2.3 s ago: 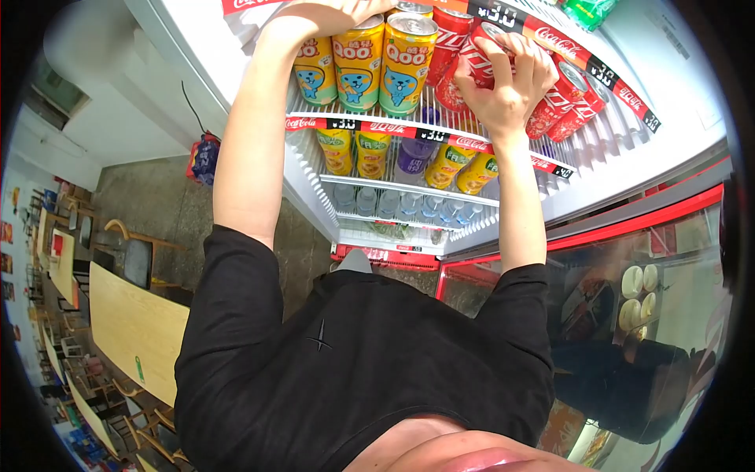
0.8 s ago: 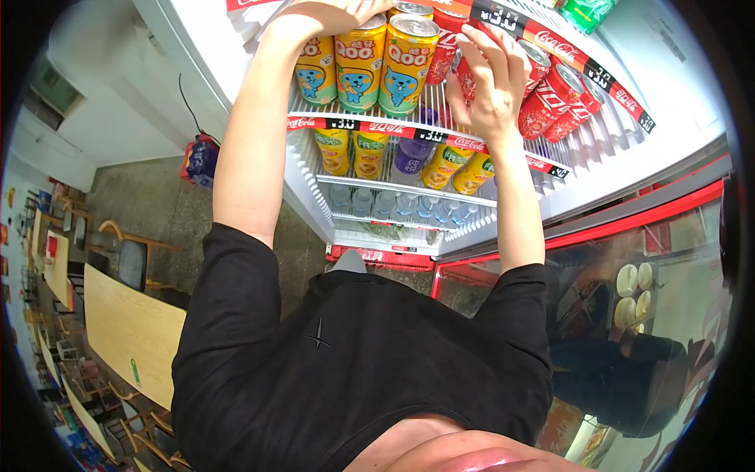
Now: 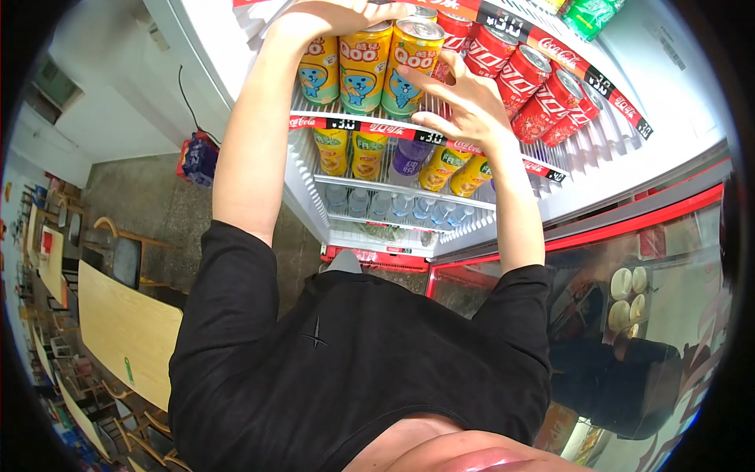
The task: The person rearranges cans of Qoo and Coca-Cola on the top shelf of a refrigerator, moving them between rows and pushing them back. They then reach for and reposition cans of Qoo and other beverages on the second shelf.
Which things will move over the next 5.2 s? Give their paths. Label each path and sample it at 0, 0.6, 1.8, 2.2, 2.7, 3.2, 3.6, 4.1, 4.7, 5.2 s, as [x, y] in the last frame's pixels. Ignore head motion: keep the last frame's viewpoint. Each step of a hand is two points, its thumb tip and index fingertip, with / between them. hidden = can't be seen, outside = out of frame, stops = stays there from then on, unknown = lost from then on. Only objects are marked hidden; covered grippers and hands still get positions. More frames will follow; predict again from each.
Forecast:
yellow Qoo can: [412, 67] [423, 71] [445, 71] [457, 69] [470, 72] [471, 74] [481, 74] stops
yellow Qoo can: [418, 13] [405, 37] [408, 48] [409, 48] [415, 51] [424, 57] stops
left hand: [352, 28]/outside [321, 13]/[371, 9] [307, 22]/[358, 4] [314, 19]/[357, 1] [355, 27]/[353, 3] [338, 23]/outside [356, 10]/outside [369, 20]/outside [388, 18]/[361, 5] [384, 20]/[358, 5]
right hand: [412, 119]/[401, 69] [418, 107]/[402, 76] [425, 115]/[419, 88] [434, 101]/[437, 82] [445, 88]/[451, 73] [451, 80]/[457, 70] [458, 78]/[466, 74] stops

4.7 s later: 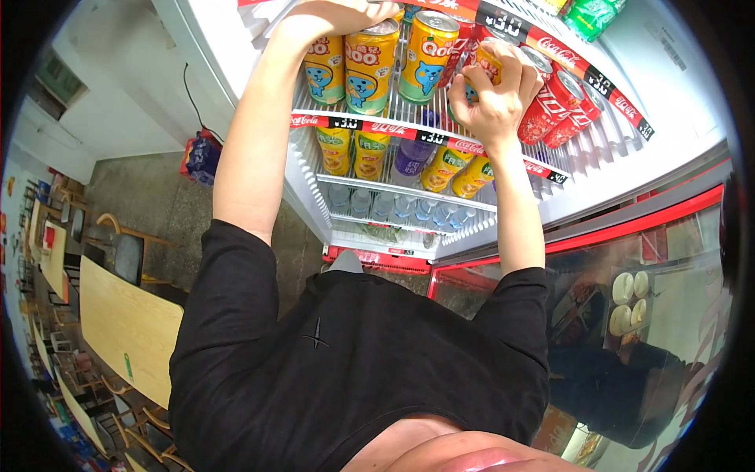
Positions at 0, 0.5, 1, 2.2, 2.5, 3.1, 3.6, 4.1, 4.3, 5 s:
left hand: [390, 19]/[365, 6] [386, 21]/[362, 6] [381, 18]/[363, 7] [400, 17]/[369, 19] [360, 16]/[342, 15] [367, 11]/[355, 4] [365, 4]/[361, 1] [350, 11]/[348, 4] [343, 5]/[342, 0] [361, 7]/outside
right hand: [460, 76]/[467, 74] [463, 75]/[466, 71] [464, 75]/[468, 71] [465, 75]/[468, 72] [463, 75]/[470, 74] [464, 75]/[470, 74] [465, 74]/[471, 73] [470, 72]/[475, 64] [475, 73]/[482, 50] [478, 72]/[490, 49]

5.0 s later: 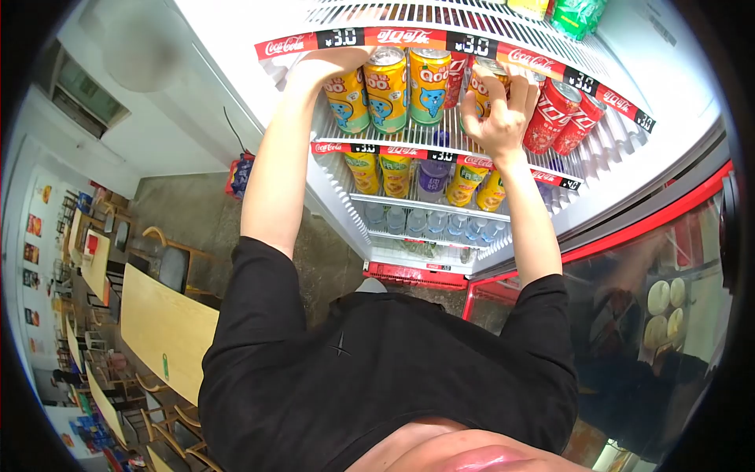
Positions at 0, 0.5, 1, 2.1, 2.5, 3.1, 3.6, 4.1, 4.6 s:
left hand: [365, 45]/[363, 32] [332, 78]/[338, 66] [370, 153]/[357, 120] [370, 147]/[359, 114] [373, 149]/[359, 116] [368, 145]/[364, 116] [362, 154]/[328, 118] [358, 92]/[344, 58] [340, 72]/[346, 67]
right hand: [471, 91]/[477, 68] [476, 92]/[481, 67] [452, 141]/[446, 136] [470, 167]/[475, 153] [471, 167]/[476, 153] [469, 171]/[476, 151] [468, 173]/[478, 149] [466, 170]/[479, 149] [470, 174]/[479, 151]

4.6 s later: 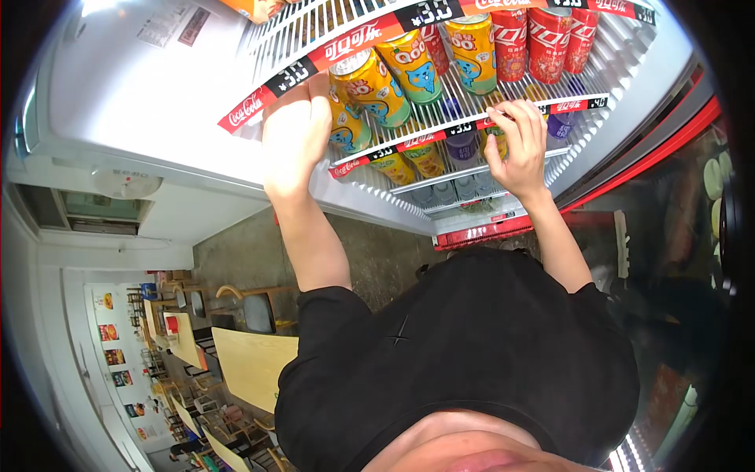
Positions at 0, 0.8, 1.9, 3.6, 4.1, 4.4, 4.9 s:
left hand: [314, 99]/[317, 90] [304, 97]/[308, 94] [328, 126]/[327, 122] [311, 89]/[313, 82] [323, 95]/[327, 88] [327, 97]/[332, 89] [328, 96]/[334, 87]

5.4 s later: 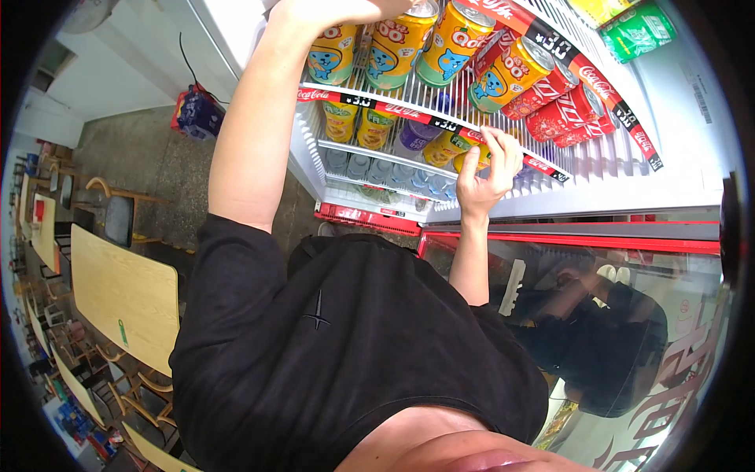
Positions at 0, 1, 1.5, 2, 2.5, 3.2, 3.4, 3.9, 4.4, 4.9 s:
left hand: [349, 15]/[361, 12] [355, 7]/[373, 5] [364, 13]/[380, 5] [364, 9]/[383, 4] [375, 10]/outside outside outside outside outside outside

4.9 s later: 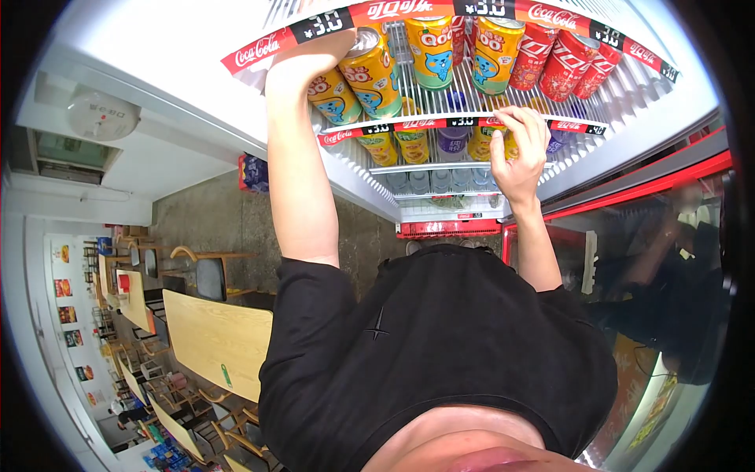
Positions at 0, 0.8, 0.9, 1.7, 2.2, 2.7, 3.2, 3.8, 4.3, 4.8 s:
left hand: [335, 21]/[326, 29] [335, 18]/[330, 23] [335, 17]/[330, 21] [343, 23]/[337, 25] [349, 26]/[341, 27] [358, 30]/[347, 27] [386, 15]/[372, 13] [390, 10]/[376, 8] [389, 31]/[373, 26] [400, 27]/[384, 22]

